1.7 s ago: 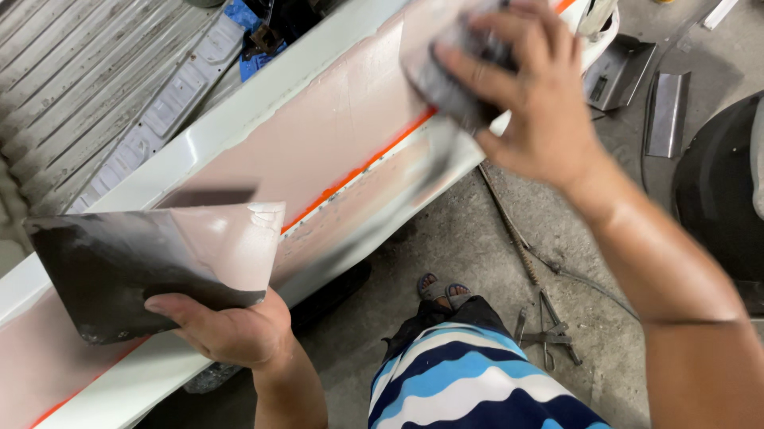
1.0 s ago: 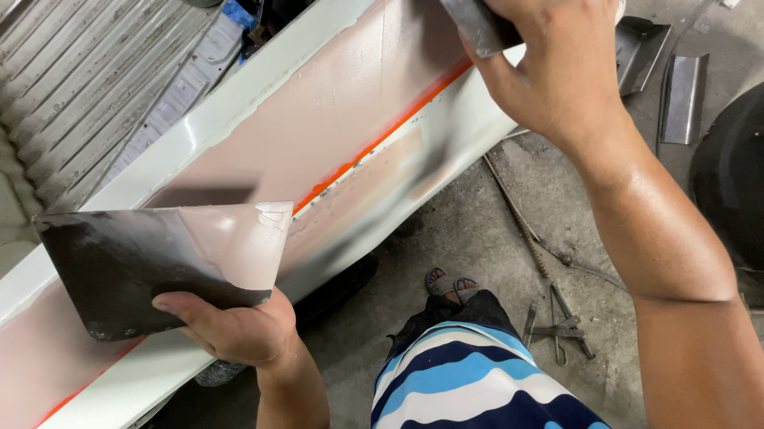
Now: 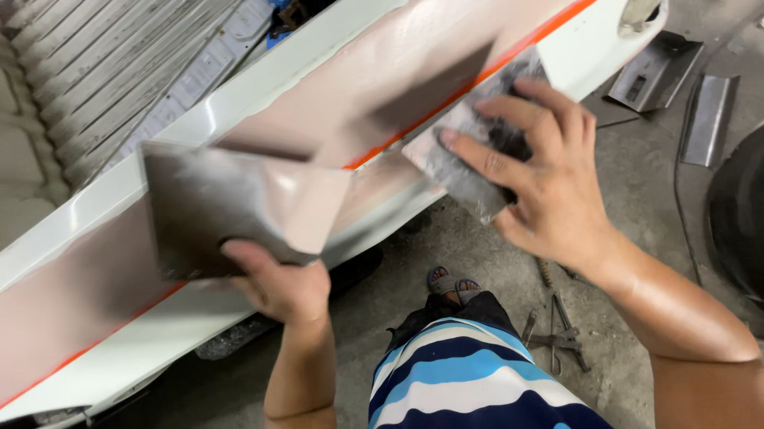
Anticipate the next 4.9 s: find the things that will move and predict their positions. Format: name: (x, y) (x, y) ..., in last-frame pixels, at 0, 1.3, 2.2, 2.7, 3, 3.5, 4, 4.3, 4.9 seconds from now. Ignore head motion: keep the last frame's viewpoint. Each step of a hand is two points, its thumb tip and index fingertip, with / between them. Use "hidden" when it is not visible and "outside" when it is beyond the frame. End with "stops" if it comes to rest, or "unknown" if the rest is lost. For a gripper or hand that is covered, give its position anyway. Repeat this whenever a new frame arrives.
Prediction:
large dark metal putty plate with pink filler: (236, 211) (201, 213) (197, 221) (201, 218) (203, 219) (197, 217) (220, 208) (338, 149) (265, 147)
small gray metal putty spreader: (483, 137) (494, 74) (507, 20) (464, 122) (502, 80) (471, 71) (471, 135) (501, 157) outside
left hand: (250, 239)/(221, 217) (195, 249)/(166, 201) (190, 258)/(166, 209) (196, 253)/(174, 207) (196, 253)/(172, 207) (192, 251)/(169, 207) (217, 242)/(205, 196) (342, 190)/(321, 160) (267, 187)/(239, 134)
right hand: (500, 184)/(452, 141) (471, 119)/(457, 75) (497, 70)/outside (461, 182)/(427, 135) (485, 135)/(471, 81) (458, 133)/(440, 67) (473, 194)/(436, 146) (519, 212)/(470, 160) (590, 70)/outside

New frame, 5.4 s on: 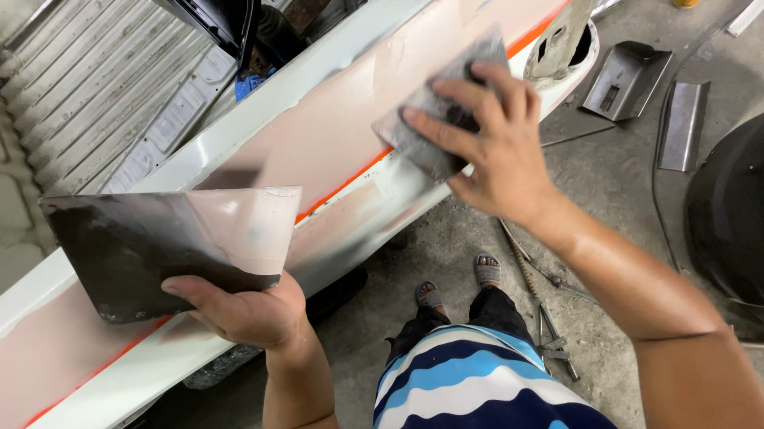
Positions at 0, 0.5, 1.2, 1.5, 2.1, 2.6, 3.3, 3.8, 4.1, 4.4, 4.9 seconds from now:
large dark metal putty plate with pink filler: (175, 248) (178, 244) (170, 243) (176, 249) (172, 243) (176, 251) (172, 254) (181, 248) (186, 242) (264, 199) (339, 162)
small gray metal putty spreader: (444, 107) (466, 59) (430, 147) (441, 85) (428, 143) (469, 48) (426, 166) (498, 30) (476, 95) (497, 129) (479, 177)
left hand: (164, 287)/(146, 233) (172, 283)/(151, 230) (166, 280)/(143, 233) (167, 287)/(151, 233) (167, 279)/(146, 235) (168, 286)/(154, 236) (162, 291)/(145, 240) (174, 285)/(162, 230) (180, 279)/(149, 236) (255, 240)/(235, 212) (327, 201)/(302, 174)
right hand: (442, 155)/(406, 115) (478, 114)/(456, 44) (433, 206)/(396, 154) (451, 148)/(409, 86) (432, 195)/(391, 157) (474, 97)/(448, 25) (435, 218)/(393, 176) (516, 89)/(480, 20) (463, 152)/(434, 113) (501, 176)/(458, 144) (510, 212)/(446, 189)

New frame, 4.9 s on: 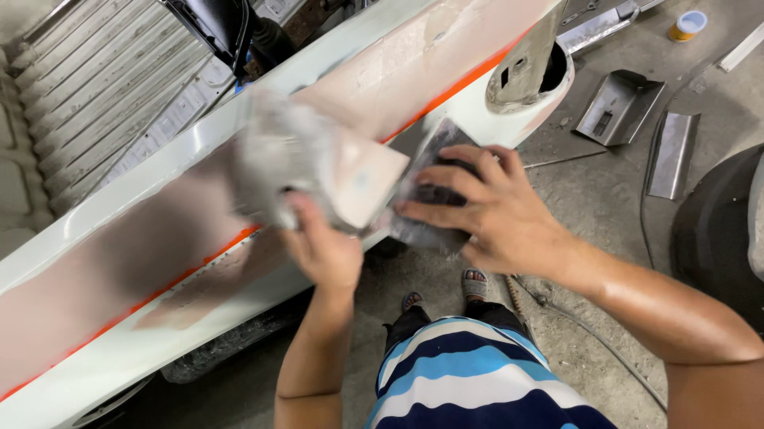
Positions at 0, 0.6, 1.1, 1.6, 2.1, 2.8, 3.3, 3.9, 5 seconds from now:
large dark metal putty plate with pink filler: (310, 167) (189, 223) (207, 224) (197, 228) (201, 227) (195, 230) (199, 228) (212, 217) (219, 220)
small gray metal putty spreader: (436, 188) (461, 50) (463, 118) (448, 56) (445, 132) (432, 108) (489, 47) (492, 96) (482, 109)
left hand: (295, 202)/(276, 176) (185, 254)/(165, 209) (199, 253)/(180, 211) (188, 256)/(163, 219) (193, 258)/(170, 222) (187, 258)/(157, 234) (194, 256)/(166, 226) (208, 245)/(183, 209) (219, 244)/(191, 218)
right hand: (465, 223)/(402, 198) (469, 103)/(443, 43) (466, 169)/(431, 122) (444, 102)/(428, 36) (452, 186)/(411, 136) (426, 165)/(391, 111) (498, 101)/(478, 33) (497, 154)/(458, 105) (479, 159)/(451, 113)

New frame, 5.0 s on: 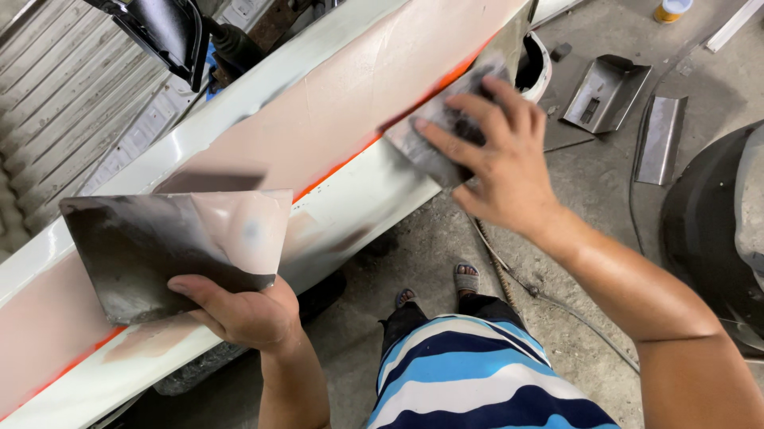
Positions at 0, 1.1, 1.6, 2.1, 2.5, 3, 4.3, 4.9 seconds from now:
large dark metal putty plate with pink filler: (179, 253) (201, 210) (202, 216) (205, 216) (204, 214) (338, 143) (238, 172) (236, 174)
small gray metal putty spreader: (451, 122) (486, 18) (474, 92) outside (456, 107) (470, 131) (509, 71) (502, 14)
left hand: (177, 282)/(150, 251) (190, 249)/(158, 210) (192, 246)/(169, 205) (197, 246)/(167, 207) (200, 245)/(170, 207) (338, 184)/(320, 148) (228, 199)/(196, 160) (226, 198)/(198, 161)
right hand: (452, 172)/(419, 128) (515, 74)/(474, 1) (475, 145)/(440, 104) (510, 62)/outside (448, 159)/(421, 108) (491, 188)/(438, 146) (490, 115)/(477, 72) (517, 76)/outside

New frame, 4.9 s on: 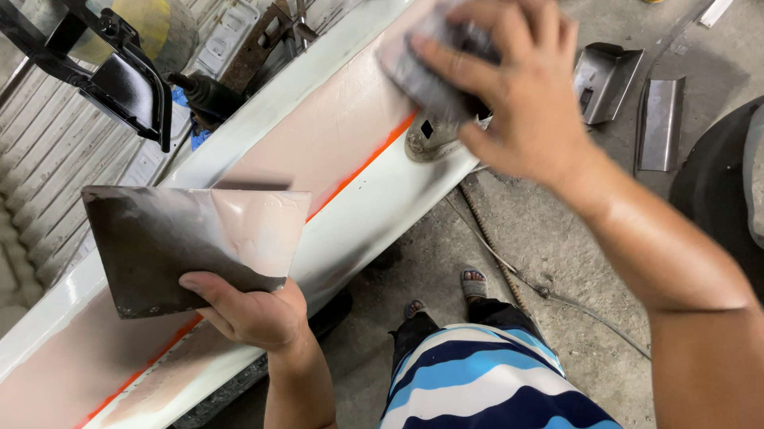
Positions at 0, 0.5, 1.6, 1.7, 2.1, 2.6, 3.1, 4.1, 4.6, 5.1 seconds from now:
large dark metal putty plate with pink filler: (196, 248) (190, 255) (196, 252) (199, 253) (193, 256) (201, 262) (204, 257) (209, 255) (209, 257) (210, 263)
small gray metal putty spreader: (442, 62) (474, 94) (494, 67) (481, 51) (433, 95) (460, 121) (476, 63) (483, 22) (443, 120) (503, 22)
left hand: (182, 280)/(160, 237) (177, 287)/(150, 247) (186, 284)/(153, 247) (188, 284)/(155, 248) (184, 284)/(151, 246) (189, 293)/(156, 252) (193, 286)/(164, 245) (198, 287)/(167, 240) (198, 287)/(175, 242) (196, 294)/(171, 246)
right hand: (468, 118)/(425, 52) (462, 142)/(439, 101) (468, 118)/(461, 60) (480, 99)/(474, 32) (423, 153)/(400, 97) (454, 166)/(430, 123) (484, 85)/(460, 51) (516, 67)/outside (440, 162)/(410, 135) (519, 59)/outside

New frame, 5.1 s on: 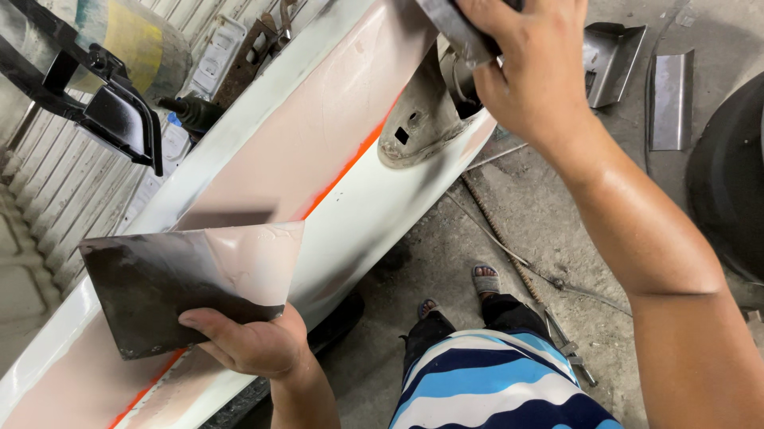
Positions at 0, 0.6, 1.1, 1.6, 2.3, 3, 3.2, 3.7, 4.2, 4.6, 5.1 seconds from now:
large dark metal putty plate with pink filler: (195, 285) (193, 284) (188, 291) (412, 219) (259, 376) outside outside outside outside outside outside
small gray metal putty spreader: (466, 21) (419, 142) (460, 36) (521, 267) outside (389, 52) (315, 126) (174, 266) (73, 360) outside outside
left hand: (180, 317)/(157, 270) (180, 315)/(157, 274) (175, 324)/(152, 279) (413, 249)/(390, 235) (232, 409)/(239, 360) outside/(235, 422) outside outside outside outside outside
right hand: (487, 56)/outside (423, 189)/(385, 158) (481, 60)/(441, 16) (533, 282)/(496, 257) outside (413, 84)/(335, 53) (340, 150)/(258, 130) (196, 276)/(128, 267) (85, 366)/(20, 367) outside outside

